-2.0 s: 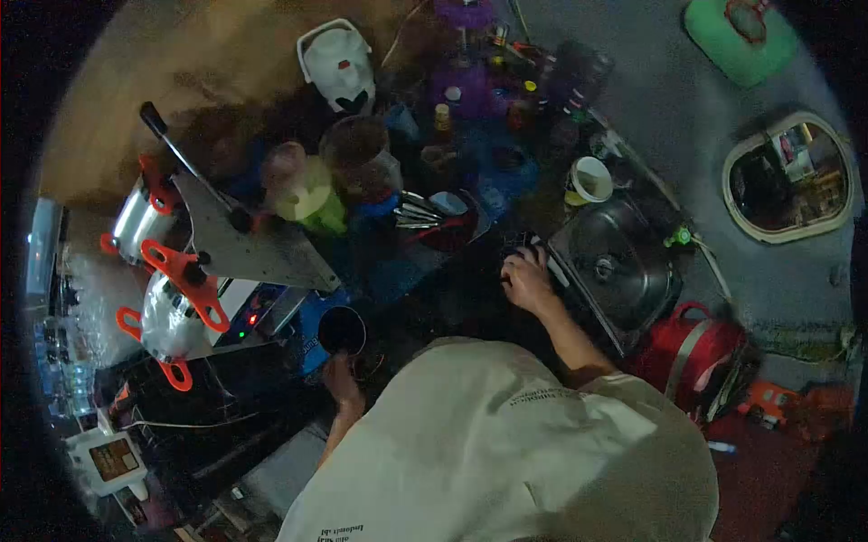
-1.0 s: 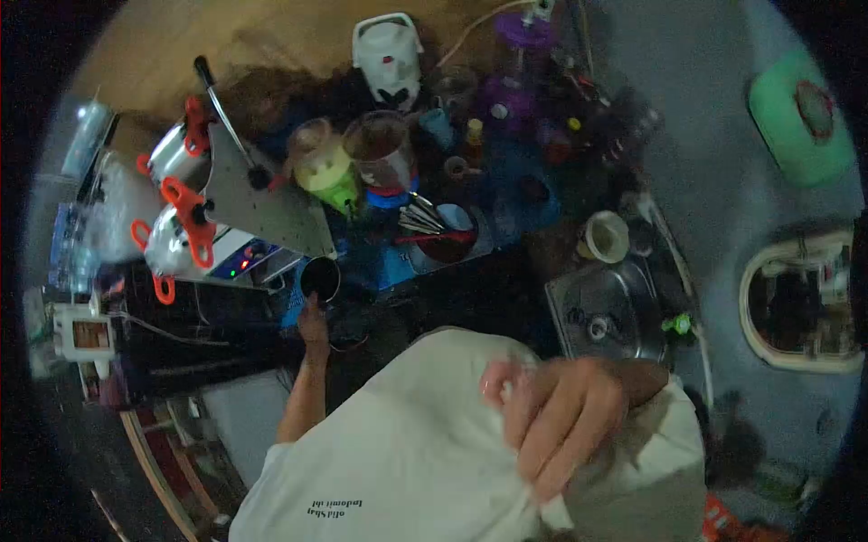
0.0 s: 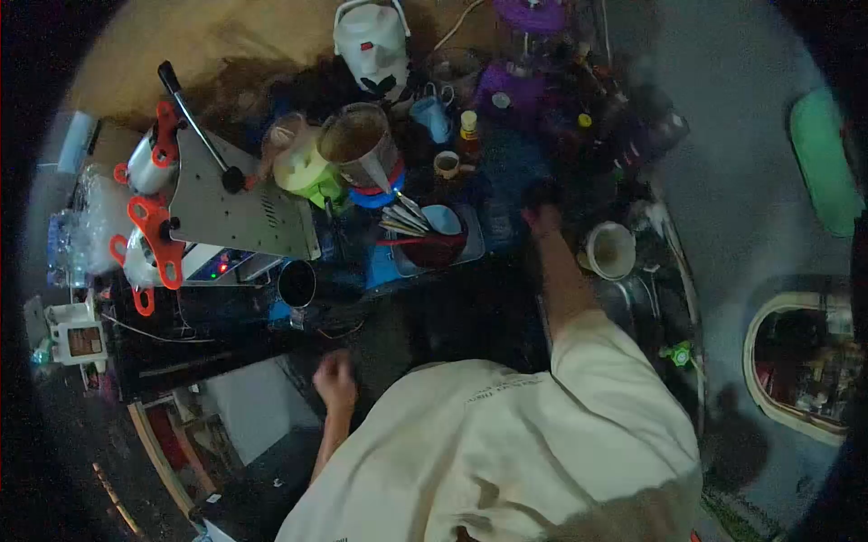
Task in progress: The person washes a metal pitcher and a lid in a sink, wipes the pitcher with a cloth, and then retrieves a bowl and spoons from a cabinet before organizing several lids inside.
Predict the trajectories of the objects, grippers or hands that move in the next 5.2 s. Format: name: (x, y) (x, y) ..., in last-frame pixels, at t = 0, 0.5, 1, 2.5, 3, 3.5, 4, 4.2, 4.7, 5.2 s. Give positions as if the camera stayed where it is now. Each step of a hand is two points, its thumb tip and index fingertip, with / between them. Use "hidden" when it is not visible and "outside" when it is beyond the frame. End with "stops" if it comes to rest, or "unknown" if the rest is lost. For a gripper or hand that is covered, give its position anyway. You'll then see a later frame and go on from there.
round metal lid with knob: (541, 196) (542, 263) (490, 245) (278, 288) (273, 287) (273, 288) (273, 285) (273, 292) (266, 292) (275, 284)
left hand: (343, 354)/(344, 356) (488, 299)/(495, 279) (411, 311)/(421, 290) (280, 322)/(281, 317) (280, 321)/(283, 318) (282, 302)/(288, 308) (275, 302)/(294, 310) (277, 300)/(294, 304) (269, 306)/(295, 306) (279, 303)/(297, 314)
right hand: (539, 193)/(534, 197) (538, 283)/(531, 266) (530, 260)/(498, 238) (282, 307)/(268, 289) (283, 306)/(268, 290) (281, 308)/(268, 292) (285, 300)/(262, 283) (285, 307)/(257, 270) (274, 315)/(255, 281) (283, 298)/(263, 270)

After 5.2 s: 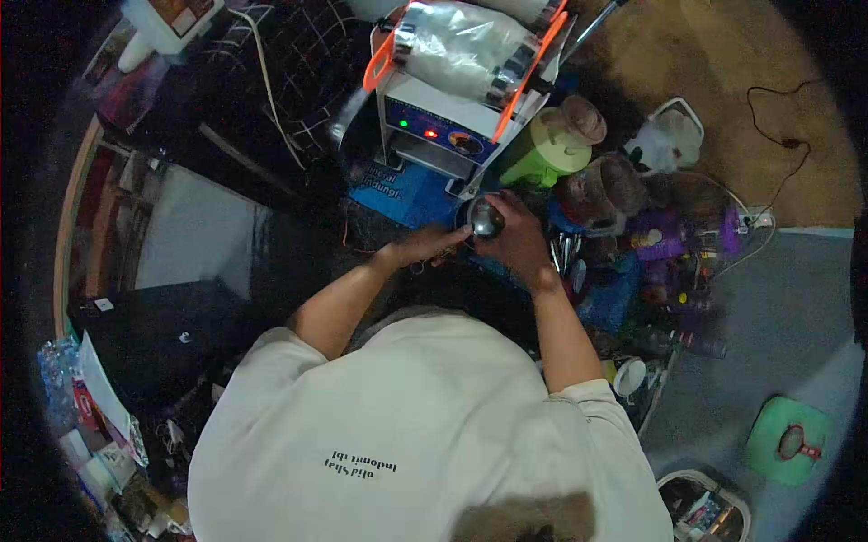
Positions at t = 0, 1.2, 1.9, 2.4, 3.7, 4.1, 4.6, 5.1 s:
metal pitcher: (480, 225) (472, 227) (472, 226) (445, 281) outside outside outside outside
round metal lid with knob: (486, 217) (470, 220) (478, 221) (455, 279) outside outside outside outside
left hand: (470, 234)/(456, 250) (434, 263)/(439, 253) (451, 237)/(453, 231) (424, 310)/(425, 321) outside outside outside outside
right hand: (482, 236)/(491, 196) (467, 245)/(476, 197) (467, 248)/(483, 198) (511, 292)/(517, 273) (314, 471)/(312, 464) (271, 474)/(268, 466) (242, 522)/(239, 516) (238, 528)/(232, 515)

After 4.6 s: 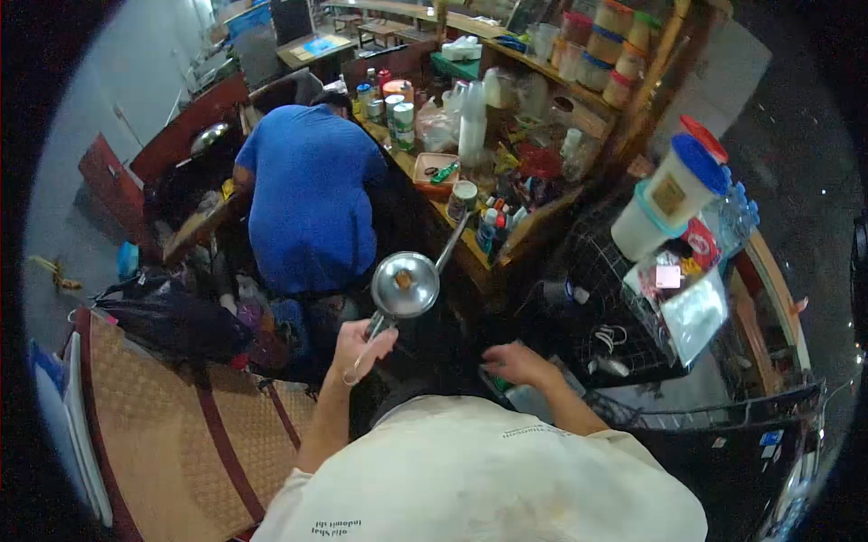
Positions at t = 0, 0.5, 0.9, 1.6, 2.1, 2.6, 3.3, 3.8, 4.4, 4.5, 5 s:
metal pitcher: (406, 291) (397, 114) (422, 61) (468, 33) (485, 38) (483, 42) hidden hidden hidden hidden hidden
round metal lid with knob: (406, 283) (394, 85) (422, 34) (470, 22) (486, 27) (485, 26) hidden hidden hidden hidden hidden
tan plastic cabinet door: (149, 440) (149, 440) (149, 440) (149, 440) (149, 440) (149, 440) (149, 440) (149, 440) (149, 440) (149, 440) (183, 473)
left hand: (393, 330)/(386, 345) (392, 125)/(387, 143) (424, 59)/(420, 70) (474, 39)/(472, 46) (492, 40)/(488, 45) (470, 38)/(466, 38) (492, 177)/(498, 179) (467, 483)/(470, 491) outside outside (191, 393)/(175, 392)
right hand: (486, 369)/(487, 358) (464, 326)/(476, 321) (479, 351)/(490, 352) (485, 278)/(493, 288) (484, 261)/(490, 272) (481, 282)/(485, 292) (419, 450)/(419, 453) (402, 466)/(398, 465) (190, 432)/(163, 417) (171, 399)/(147, 372) (167, 359)/(151, 346)

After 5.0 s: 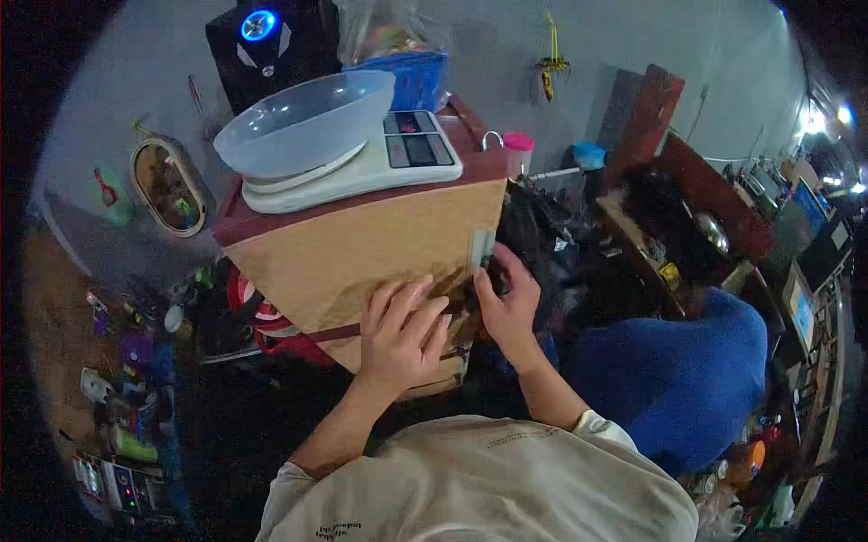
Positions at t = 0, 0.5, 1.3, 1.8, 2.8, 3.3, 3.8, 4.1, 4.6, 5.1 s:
tan plastic cabinet door: (373, 257) (387, 328) (233, 409) (210, 380) (246, 380) stops
red and black bowl with spoons: hidden (439, 214) (410, 227) (400, 255) (522, 320) (519, 318) (515, 325) (397, 378) (182, 292) (192, 246)
yellow food box with printed lid: hidden (415, 258) (415, 258) (413, 254) (410, 246) (415, 246) (369, 404) (280, 510) (203, 480) (217, 373)
left hand: (441, 321)/(439, 306) (490, 382)/(453, 363) (273, 525)/(261, 541) (306, 387)/(289, 378) (381, 256)/(388, 278) (387, 259)/(376, 275) (314, 431)/(317, 436) outside (187, 520)/(183, 512) (207, 384)/(215, 385)
right hand: (482, 272)/(496, 248) (484, 393)/(486, 372) (427, 253)/(433, 231) (430, 292)/(437, 277) (556, 368)/(561, 354) (562, 361)/(570, 344) (568, 365)/(575, 344) (505, 399)/(491, 380) (238, 322)/(225, 291) (214, 289)/(212, 259)

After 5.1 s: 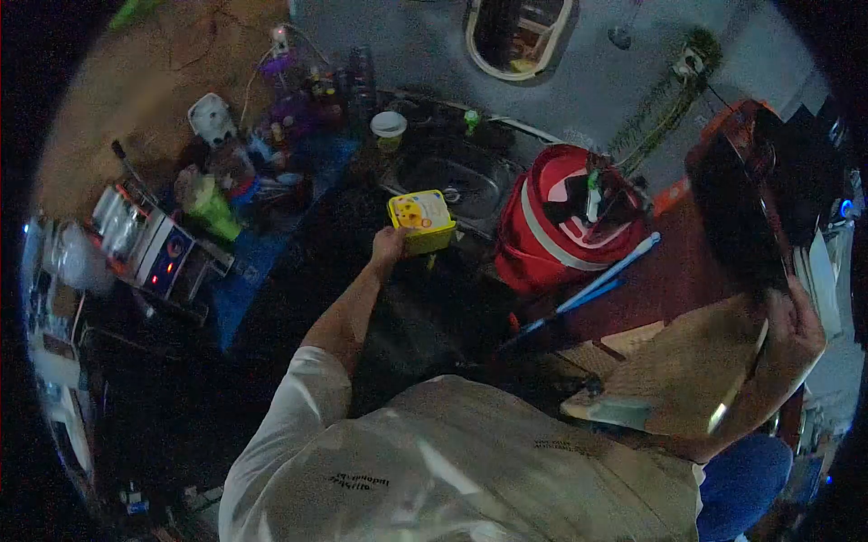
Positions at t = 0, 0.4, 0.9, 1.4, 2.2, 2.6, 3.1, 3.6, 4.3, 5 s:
red and black bowl with spoons: (743, 203) (757, 252) (763, 379) (444, 189) hidden hidden hidden hidden hidden hidden
yellow food box with printed lid: (420, 221) (430, 198) (426, 174) (422, 124) hidden hidden hidden hidden hidden hidden
plastic container with blue lid: hidden hidden hidden hidden hidden hidden hidden outside (712, 419) (744, 342)
left hand: (405, 225)/(410, 232) (422, 198)/(425, 205) (423, 182)/(424, 188) (441, 167)/(452, 180) (457, 195)/(459, 188) (465, 268)/(474, 266) (527, 472)/(566, 485) outside (671, 414)/(696, 387) (751, 340)/(753, 337)
right hand: (771, 295)/(786, 278) (768, 337)/(780, 323) (746, 479)/(777, 485) (429, 219)/(438, 212) (387, 453)/(399, 468) unknown

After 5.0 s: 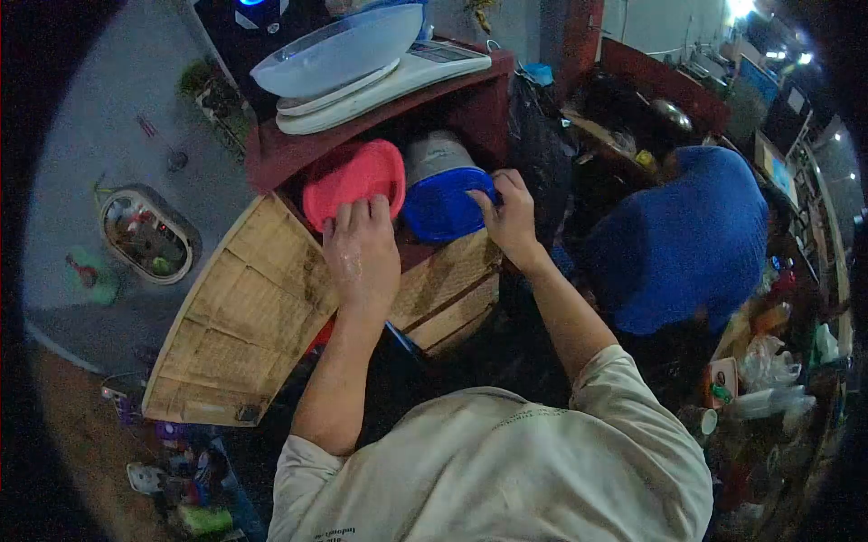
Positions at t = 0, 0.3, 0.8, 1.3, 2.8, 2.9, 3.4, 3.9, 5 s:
plastic container with blue lid: (445, 190) (459, 184) (448, 162) (439, 156) (447, 158) stops
dark container with pink lid: (354, 186) (379, 227) (361, 216) stops
plastic container with red lid: hidden hidden hidden hidden hidden hidden (483, 316) (411, 170) (389, 151)
left hand: (384, 223)/(380, 219) (421, 249)/(421, 244) (409, 242)/(391, 230) (392, 230)/(382, 224) (463, 407)/(476, 391) (478, 418)/(494, 400) (446, 320)/(437, 305) (386, 196)/(348, 167) (401, 277)/(382, 264)
right hand: (475, 192)/(489, 185) (492, 185)/(510, 185) (432, 195)/(459, 173) (411, 189)/(445, 164) unknown

